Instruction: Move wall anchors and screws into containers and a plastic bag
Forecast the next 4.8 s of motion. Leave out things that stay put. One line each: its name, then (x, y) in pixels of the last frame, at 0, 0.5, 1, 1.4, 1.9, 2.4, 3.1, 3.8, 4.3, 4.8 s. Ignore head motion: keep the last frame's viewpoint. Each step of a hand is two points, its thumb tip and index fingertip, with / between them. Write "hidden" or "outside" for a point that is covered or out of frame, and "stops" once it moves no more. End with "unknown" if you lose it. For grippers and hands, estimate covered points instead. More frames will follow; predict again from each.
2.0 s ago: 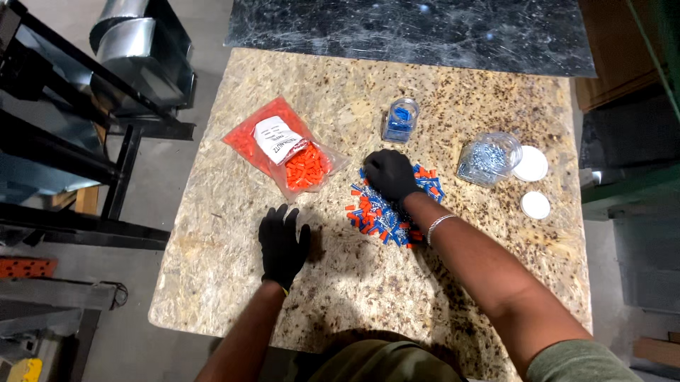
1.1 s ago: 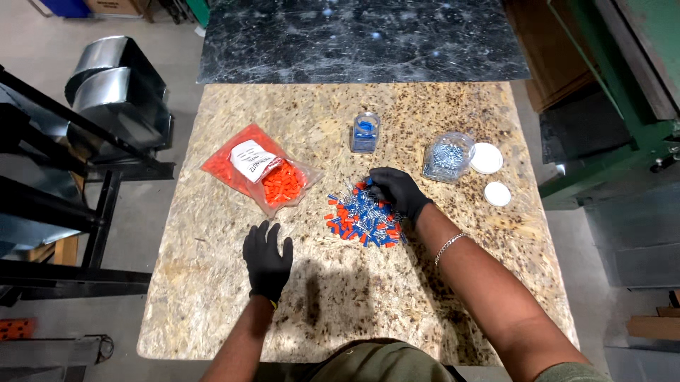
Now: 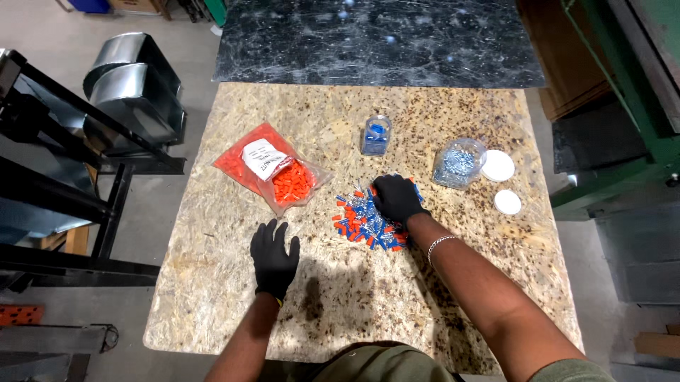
right hand: (374, 197)/(379, 191) (378, 195)/(388, 192) (320, 179)/(321, 175) (385, 171)/(384, 169) (375, 219)/(385, 222) (377, 217)/(379, 215) (457, 155)/(455, 161) (384, 204)/(390, 196) (395, 197)/(389, 199) (471, 149)/(475, 142)

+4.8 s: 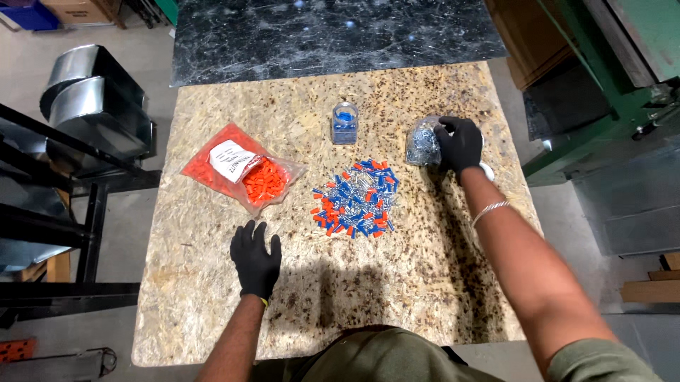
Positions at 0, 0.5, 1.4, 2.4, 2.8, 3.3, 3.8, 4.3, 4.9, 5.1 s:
small silver screws: hidden hidden hidden hidden (369, 191) (366, 188) (451, 129) hidden hidden hidden
right hand: (436, 128)/(439, 120) (349, 202)/(357, 203) (358, 190)/(352, 184) (345, 196)/(348, 190) (359, 192)/(360, 189) (366, 182)/(362, 186) (436, 119)/(436, 124) (354, 197)/(355, 195) (380, 169)/(379, 168) (440, 128)/(440, 122)

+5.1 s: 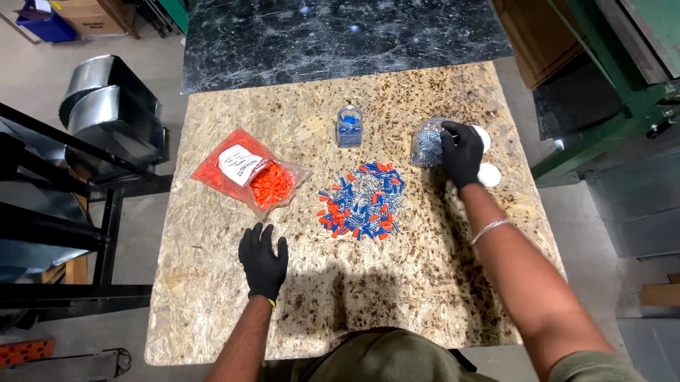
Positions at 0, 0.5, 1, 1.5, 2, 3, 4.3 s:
left hand: (282, 239)/(270, 227) (283, 239)/(270, 227) (282, 239)/(270, 228) (283, 239)/(270, 228) (283, 238)/(271, 226) (357, 194)/(356, 192) (417, 122)/(417, 120)
right hand: (445, 131)/(444, 125) (364, 203)/(364, 200) (360, 201)/(363, 201) (367, 188)/(364, 188) (449, 131)/(450, 127) (434, 235)/(446, 216) (435, 233)/(448, 217)

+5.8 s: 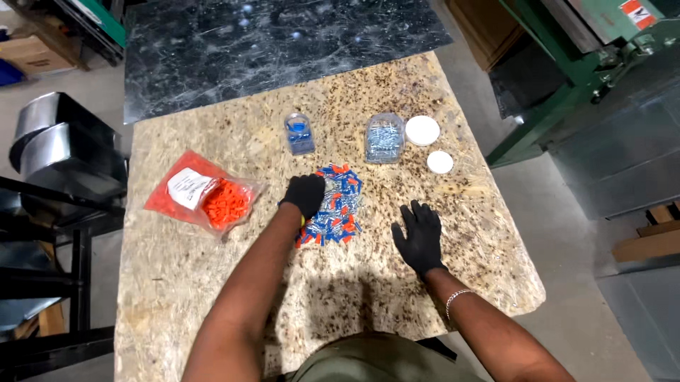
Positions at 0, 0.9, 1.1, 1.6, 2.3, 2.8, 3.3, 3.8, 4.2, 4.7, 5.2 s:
left hand: (319, 190)/(318, 188) (323, 171)/(322, 171) (318, 195)/(317, 183) (321, 192)/(313, 190) (384, 122)/(378, 131) (318, 172)/(310, 168) (316, 176)/(317, 180) (358, 152)/(355, 152) (325, 135)/(325, 142) (314, 177)/(307, 176) (317, 177)/(319, 181)

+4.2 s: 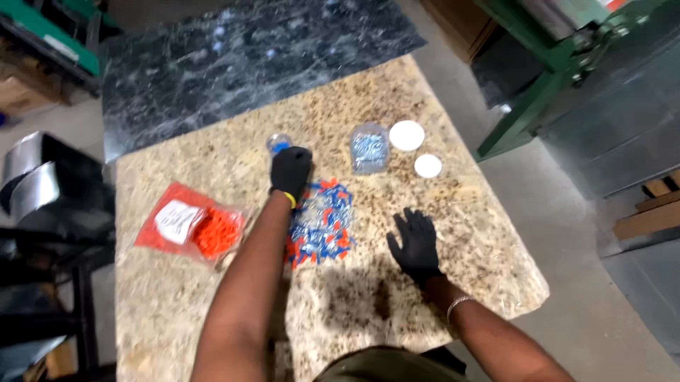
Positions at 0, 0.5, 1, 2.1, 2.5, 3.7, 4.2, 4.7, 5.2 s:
small silver screws: hidden hidden hidden hidden hidden hidden (312, 202) (353, 150) hidden
left hand: (308, 154)/(309, 160) (303, 195)/(297, 195) (306, 196)/(309, 199) (349, 144)/(345, 144) (372, 176)/(349, 172) (322, 212)/(319, 207) (312, 203)/(315, 195) (355, 155)/(356, 135) (319, 187)/(321, 185)

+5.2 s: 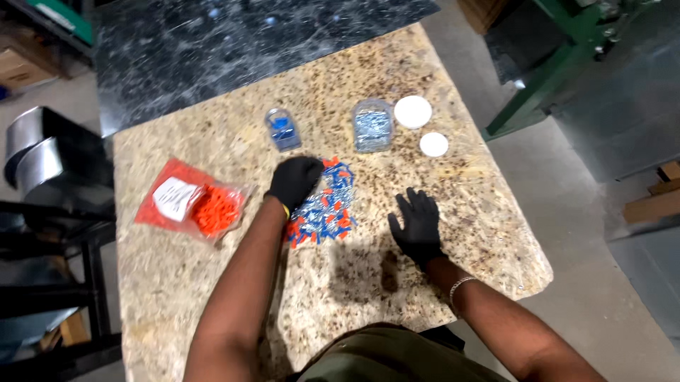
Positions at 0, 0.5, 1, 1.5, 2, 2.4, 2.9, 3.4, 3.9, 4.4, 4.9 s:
left hand: (319, 166)/(321, 164) (314, 200)/(314, 198) (304, 190)/(306, 188) (340, 150)/(340, 131) (319, 157)/(320, 156) (319, 199)/(318, 192) (301, 183)/(305, 180) (318, 176)/(318, 169) (356, 113)/(351, 99) (317, 196)/(315, 191) (304, 180)/(307, 186)

